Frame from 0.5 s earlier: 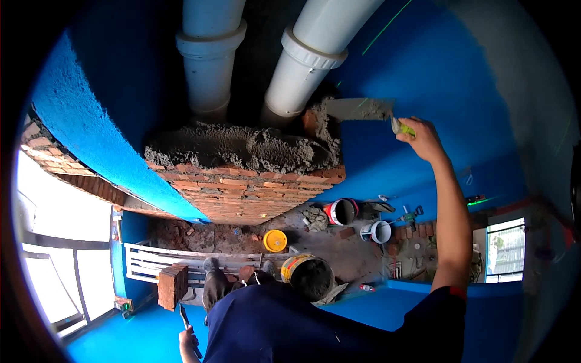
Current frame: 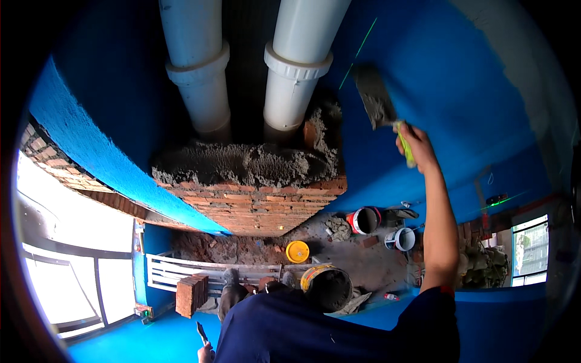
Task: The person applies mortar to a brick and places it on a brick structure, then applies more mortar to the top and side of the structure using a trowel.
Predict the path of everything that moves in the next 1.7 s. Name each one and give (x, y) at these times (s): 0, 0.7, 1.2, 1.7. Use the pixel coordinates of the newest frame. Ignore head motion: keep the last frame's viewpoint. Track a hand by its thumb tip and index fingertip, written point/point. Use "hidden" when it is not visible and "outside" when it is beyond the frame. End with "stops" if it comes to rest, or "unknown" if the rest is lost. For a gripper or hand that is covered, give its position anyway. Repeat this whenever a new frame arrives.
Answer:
trowel with yellow-green handle: (380, 107) (354, 173) (366, 106) (364, 122)
dark metal brick knife: (203, 337) (198, 323) (200, 329) (212, 341)
left hand: (208, 339)/(211, 345) (203, 327)/(206, 333) (206, 335)/(209, 341) (217, 346)/(218, 352)
right hand: (401, 127)/(395, 132) (390, 164)/(381, 186) (381, 87)/(390, 99) (374, 97)/(392, 113)

